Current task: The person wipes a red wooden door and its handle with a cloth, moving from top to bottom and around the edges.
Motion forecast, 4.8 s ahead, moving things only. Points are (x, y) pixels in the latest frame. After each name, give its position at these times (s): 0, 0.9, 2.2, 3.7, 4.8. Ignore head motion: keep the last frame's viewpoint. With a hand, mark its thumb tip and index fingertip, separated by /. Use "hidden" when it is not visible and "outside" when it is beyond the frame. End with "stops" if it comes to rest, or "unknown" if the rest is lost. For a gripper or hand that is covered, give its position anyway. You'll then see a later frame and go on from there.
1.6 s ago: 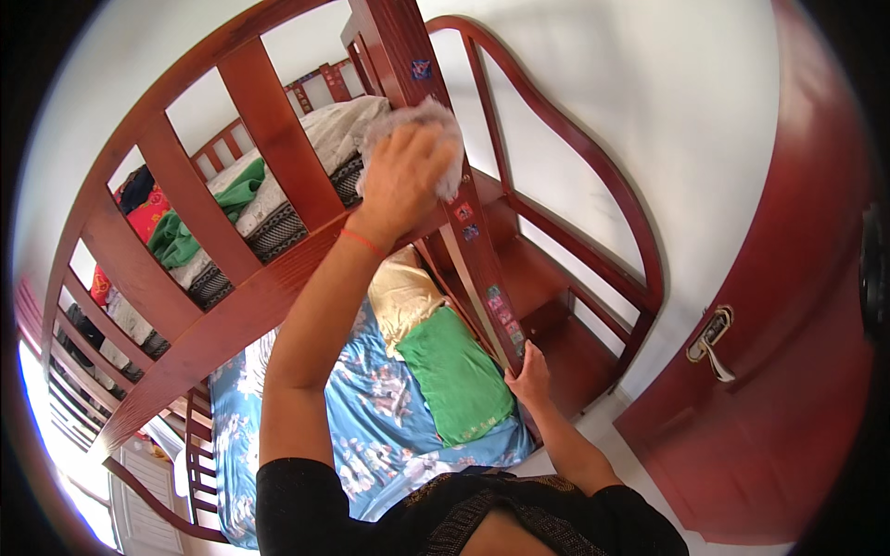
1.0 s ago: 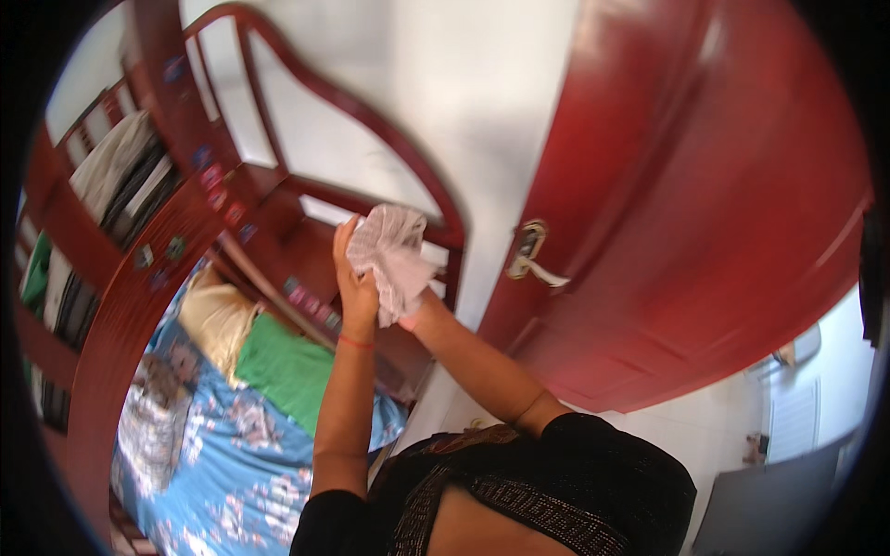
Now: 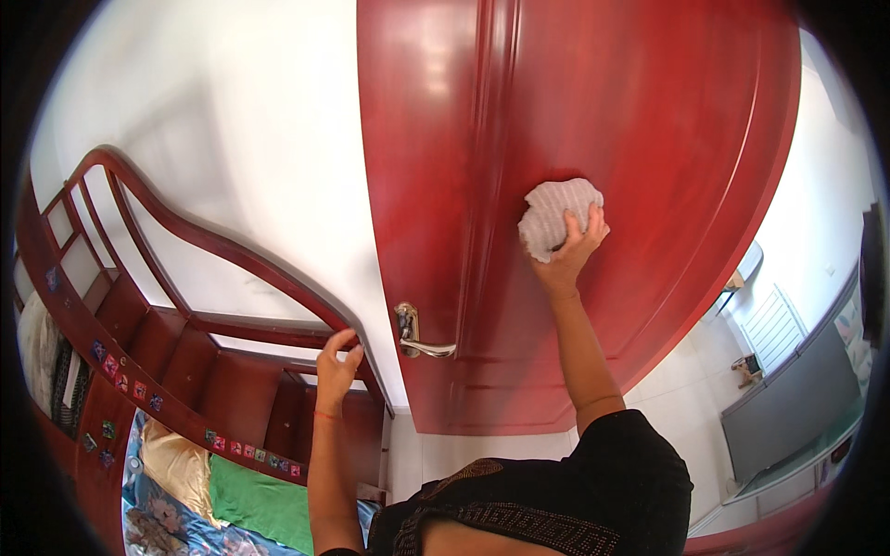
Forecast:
pale pink cleaning cloth: (559, 215) (503, 212) outside (759, 46) (450, 14)
red wooden door: (570, 188) (588, 121) (557, 131) (601, 135) (588, 175)
left hand: (359, 348)/(353, 333) (366, 202)/(390, 201) (371, 231)/(388, 246) (335, 232)/(345, 225) (350, 222)/(373, 219)
right hand: (540, 231)/(572, 212) (484, 239)/(492, 221) unknown

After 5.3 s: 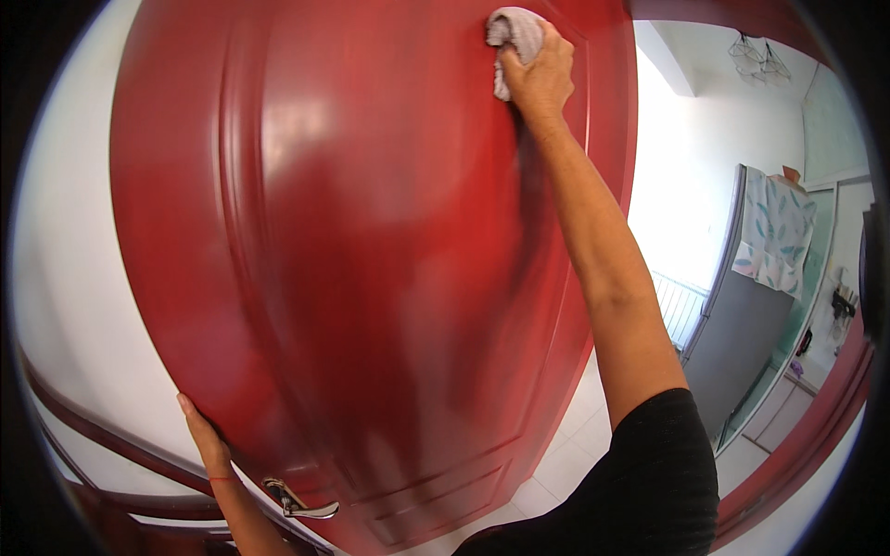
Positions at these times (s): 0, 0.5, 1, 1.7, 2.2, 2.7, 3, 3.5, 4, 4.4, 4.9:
pale pink cleaning cloth: (516, 46) (590, 46) (634, 111) (498, 247) (340, 193) (605, 162) (587, 95) outside hidden hidden (222, 474)
red wooden door: (389, 257) (382, 254) (393, 264) (393, 286) (414, 250) (408, 276) (415, 289) (416, 257) (394, 288) (373, 282) (408, 316)
left hand: (178, 395)/(195, 379) (168, 401)/(182, 384) (166, 401)/(176, 387) (183, 421)/(205, 407) (192, 498)/(200, 464) outside/(208, 548) outside outside outside/(242, 553) outside/(226, 536) (190, 499)/(209, 471)
right hand: (504, 51)/(541, 21) (583, 43)/(610, 31) (628, 110)/(651, 103) (484, 268)/(526, 232) (361, 230)/(386, 171) (594, 156)/(619, 154) (567, 119)/(625, 81) outside unknown

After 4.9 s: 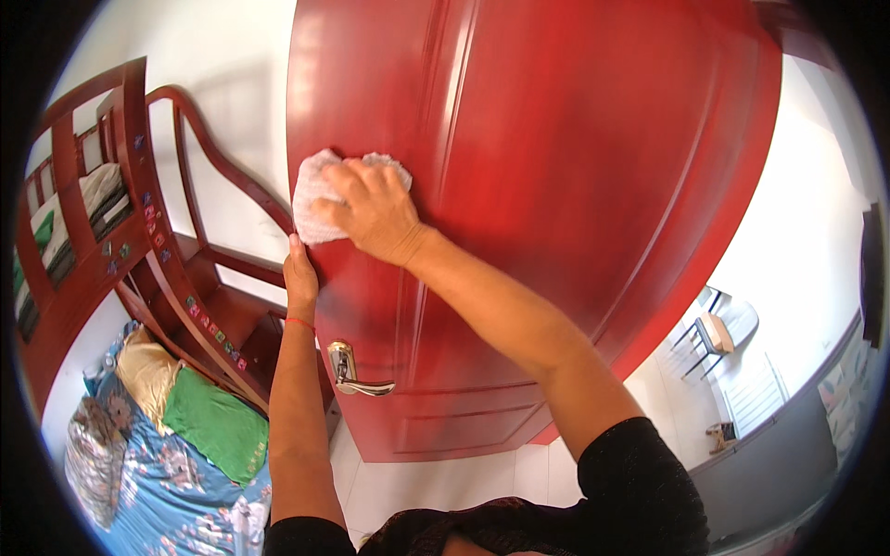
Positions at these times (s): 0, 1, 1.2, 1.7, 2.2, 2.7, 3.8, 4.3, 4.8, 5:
pale pink cleaning cloth: (338, 192) (403, 208) (416, 235) (408, 360) (358, 353) (454, 394) (645, 286) (476, 160) (693, 132) (686, 120)
red wooden door: (508, 202) (437, 310) (450, 330) (452, 312) (469, 305) (482, 267) (503, 175) (512, 177) (504, 187) (508, 193)
left hand: (291, 235)/(313, 238) (292, 229)/(310, 232) (297, 232)/(319, 232) (293, 247)/(317, 255) (295, 316)/(315, 309) (313, 401)/(311, 361) (312, 360)/(307, 333) (307, 320)/(307, 307) (306, 304)/(310, 297) (310, 301)/(312, 293)
right hand: (337, 208)/(321, 204) (418, 140)/(417, 153) (417, 250)/(422, 227) (400, 379)/(419, 354) (334, 378)/(380, 355) (431, 401)/(482, 401) (651, 274)/(668, 290) (460, 181)/(458, 160) (689, 127)/(720, 131) (679, 111)/(714, 118)

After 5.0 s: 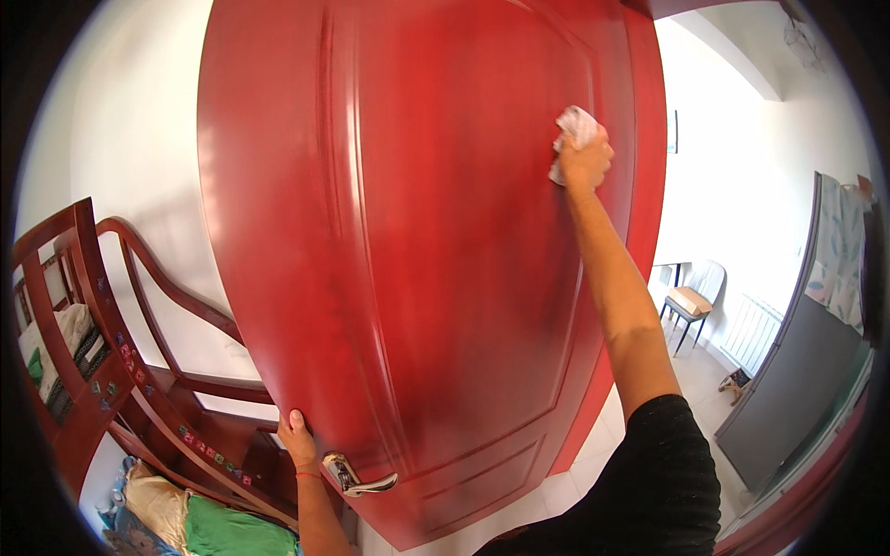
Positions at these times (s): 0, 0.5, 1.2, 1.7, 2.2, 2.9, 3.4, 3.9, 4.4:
pale pink cleaning cloth: (574, 139) (324, 49) (475, 13) (587, 100) (568, 240) (470, 74) (286, 121) (416, 74) (538, 101)
red wooden door: (438, 264) (417, 241) (419, 214) (431, 248) (440, 278) (412, 242) (410, 259) (420, 251) (426, 271)
left hand: (293, 408)/(293, 401) (297, 400)/(297, 395) (284, 380)/(288, 375) (275, 364)/(283, 361) (273, 365)/(280, 361) (280, 373)/(285, 368) (278, 365)/(284, 362) (272, 359)/(281, 356) (265, 354)/(273, 351)
right hand: (565, 134)/(599, 126) (317, 78)/(318, 30) (459, 7)/outside (577, 103)/(590, 83) (563, 255)/(578, 229) (457, 72)/(494, 52) (281, 139)/(274, 106) (398, 56)/(415, 29) (516, 65)/(533, 45)

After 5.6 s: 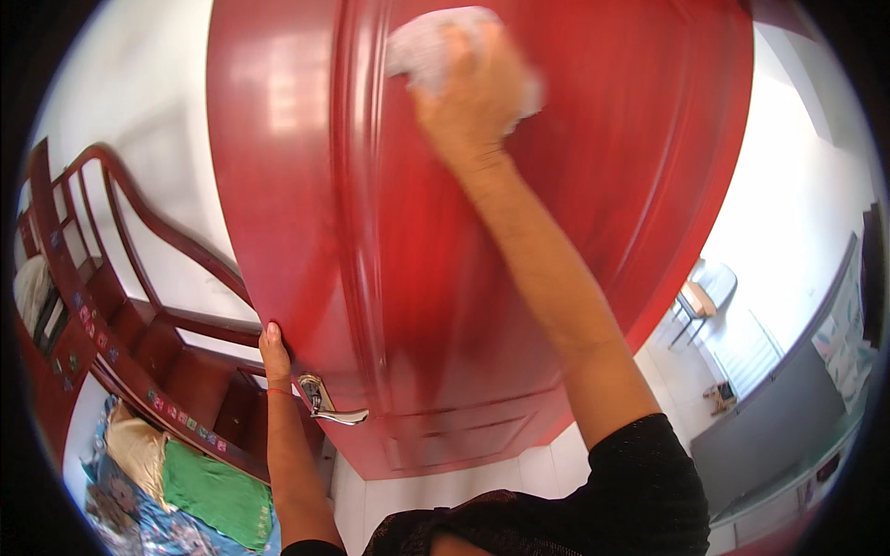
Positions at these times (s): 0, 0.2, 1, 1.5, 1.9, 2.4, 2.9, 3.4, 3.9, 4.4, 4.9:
pale pink cleaning cloth: (452, 58) (357, 179) (597, 292) (559, 169) (642, 109) (662, 53) (676, 64) (685, 114) (615, 304) (566, 210) (622, 263)
red wooden door: (459, 236) (462, 241) (454, 239) (453, 189) (447, 154) (437, 156) (424, 158) (445, 202) (453, 195) (445, 188) (442, 202)
left hand: (268, 323)/(281, 317) (262, 319)/(275, 315) (265, 318)/(275, 312) (266, 327)/(273, 317) (254, 333)/(262, 320) (255, 333)/(260, 325) (246, 337)/(250, 326) (248, 329)/(254, 320) (252, 323)/(263, 316) (254, 329)/(261, 317) (247, 332)/(254, 322)
right hand: (421, 83)/(447, 34) (349, 198)/(336, 170) (589, 287)/(619, 290) (550, 186)/(585, 155) (633, 110)/(667, 99) (647, 50)/(673, 54) (664, 28)/(691, 28) (678, 107)/(702, 102) (617, 290)/(625, 294) (561, 216)/(583, 199) (614, 264)/(637, 265)

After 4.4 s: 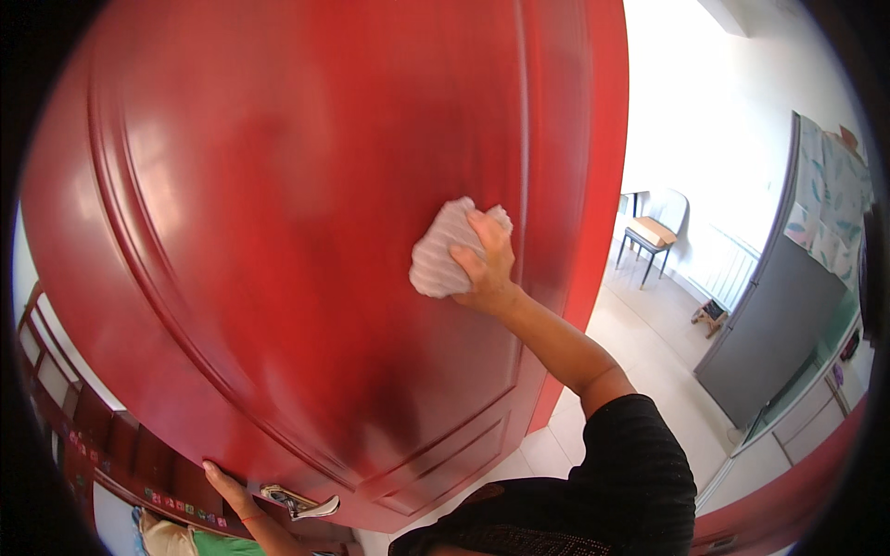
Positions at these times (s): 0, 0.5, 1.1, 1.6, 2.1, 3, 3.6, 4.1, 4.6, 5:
pale pink cleaning cloth: (452, 246) (556, 263) (332, 340) (463, 133) (143, 160) (63, 290) (219, 405) (287, 435) (403, 386) (373, 407)
red wooden door: (334, 243) (337, 259) (338, 270) (338, 253) (312, 244) (313, 316) (325, 374) (346, 362) (355, 357) (353, 342)
left hand: (204, 460)/(208, 443) (200, 464)/(205, 448) (217, 451)/(224, 435) (224, 446)/(228, 433) (223, 446)/(231, 438) (220, 429)/(225, 424) (192, 404)/(225, 389) (203, 412)/(223, 399) (206, 421)/(223, 407) (203, 434)/(215, 415)
right hand: (451, 251)/(468, 227) (547, 267)/(576, 259) (346, 349)/(334, 345) (440, 140)/(499, 109) (178, 184)/(120, 155) (75, 305)/(38, 276) (226, 427)/(210, 422) (292, 459)/(277, 458) (392, 391)/(430, 375) (365, 422)/(383, 400)

